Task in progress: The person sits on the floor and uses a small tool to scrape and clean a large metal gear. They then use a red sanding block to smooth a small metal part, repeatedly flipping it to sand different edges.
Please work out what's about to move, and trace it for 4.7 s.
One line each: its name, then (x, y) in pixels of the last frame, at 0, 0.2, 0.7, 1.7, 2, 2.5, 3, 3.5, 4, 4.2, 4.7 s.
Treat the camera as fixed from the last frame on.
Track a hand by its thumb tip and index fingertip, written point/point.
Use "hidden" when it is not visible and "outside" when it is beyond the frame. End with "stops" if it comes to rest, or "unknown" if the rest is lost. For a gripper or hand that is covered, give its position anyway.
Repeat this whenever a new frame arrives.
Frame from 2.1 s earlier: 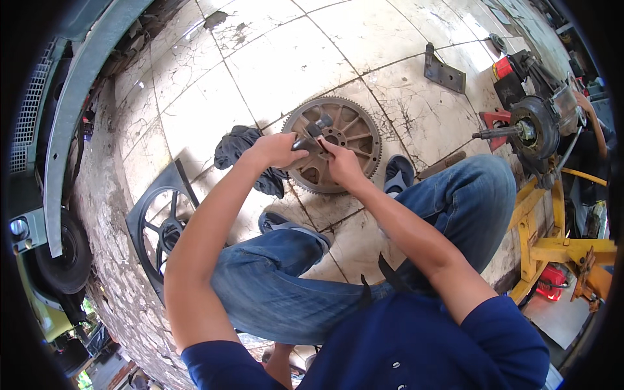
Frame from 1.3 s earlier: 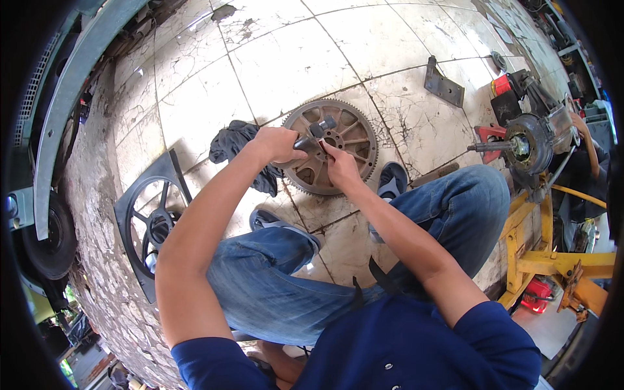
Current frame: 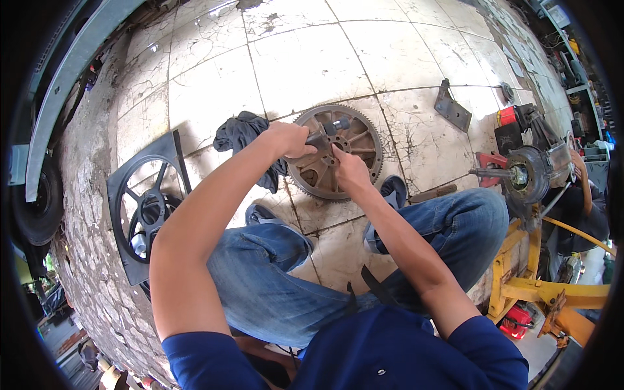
right hand: (340, 159)/(333, 142) (340, 159)/(332, 142) (342, 151)/(332, 141) (339, 148)/(337, 141) (339, 146)/(338, 140) (338, 146)/(340, 142) (337, 147)/(339, 145) (334, 145)/(336, 142) (334, 146)/(337, 132) (334, 145)/(336, 121) (334, 143)/(339, 113)

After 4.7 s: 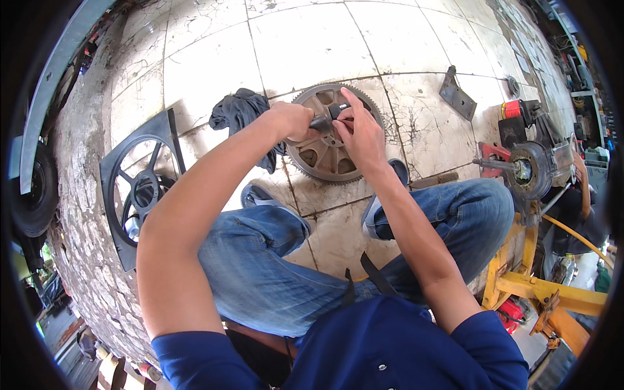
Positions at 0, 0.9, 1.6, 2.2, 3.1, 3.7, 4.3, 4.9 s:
metal shaft with flat lever arm: (322, 123) (322, 124) (325, 116) (276, 53) (287, 171) (302, 179) (322, 152) (326, 142)
left hand: (317, 137)/(299, 123) (316, 137)/(299, 125) (327, 135)/(307, 125) (325, 70)/(296, 54) (325, 176)/(312, 164) (340, 196)/(322, 181) (316, 166)/(311, 152) (326, 157)/(317, 137)
right hand: (337, 124)/(343, 93) (343, 129)/(354, 117) (338, 144)/(329, 124) (396, 61)/(364, 12) (365, 140)/(334, 127) (383, 104)/(359, 87) (385, 85)/(374, 78) (374, 96)/(365, 74)

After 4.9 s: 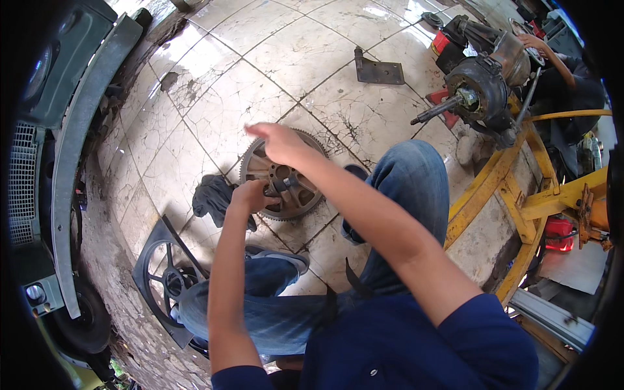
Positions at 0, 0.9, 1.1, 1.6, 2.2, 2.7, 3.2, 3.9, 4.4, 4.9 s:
metal shaft with flat lever arm: (276, 186) (281, 178) (282, 177) (279, 177) stops
right hand: (276, 137)/(261, 124) (299, 199)/(290, 178) (300, 205)/(291, 183) (295, 191)/(286, 181) (296, 189)/(284, 178) (295, 189)/(284, 179) (300, 189)/(286, 181) (293, 186)/(283, 180) (292, 185)/(280, 177) (297, 187)/(285, 178)

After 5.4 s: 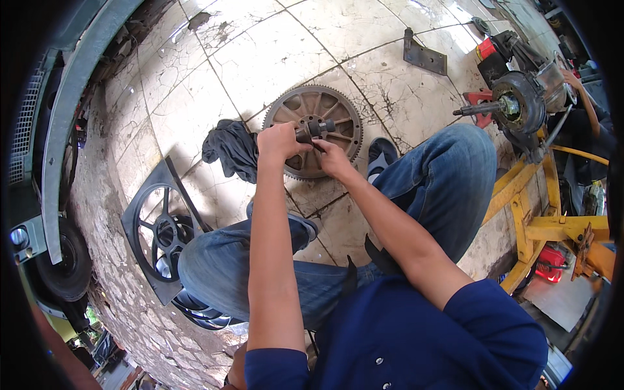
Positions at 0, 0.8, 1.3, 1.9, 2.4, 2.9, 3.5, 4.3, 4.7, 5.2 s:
left hand: (310, 149)/(295, 130) (308, 150)/(294, 130) (309, 150)/(294, 129) (314, 135)/(307, 112) (314, 137)/(310, 116) (321, 137)/(316, 117) (318, 140)/(318, 120) (321, 141)/(315, 123) (318, 140)/(312, 124) (318, 140)/(307, 122)

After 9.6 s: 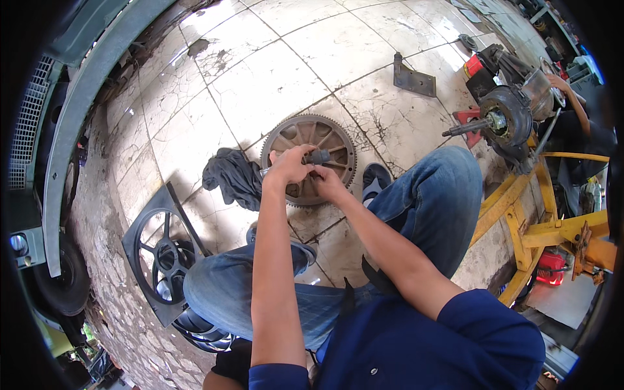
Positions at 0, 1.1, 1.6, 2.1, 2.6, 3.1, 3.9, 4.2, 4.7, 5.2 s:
right hand: (316, 178)/(306, 170) (316, 176)/(306, 169) (319, 178)/(307, 170) (317, 181)/(307, 172) (316, 176)/(308, 168) (318, 177)/(311, 168) (317, 176)/(310, 167) (315, 175)/(307, 165) (316, 185)/(310, 171) (305, 190)/(309, 170)

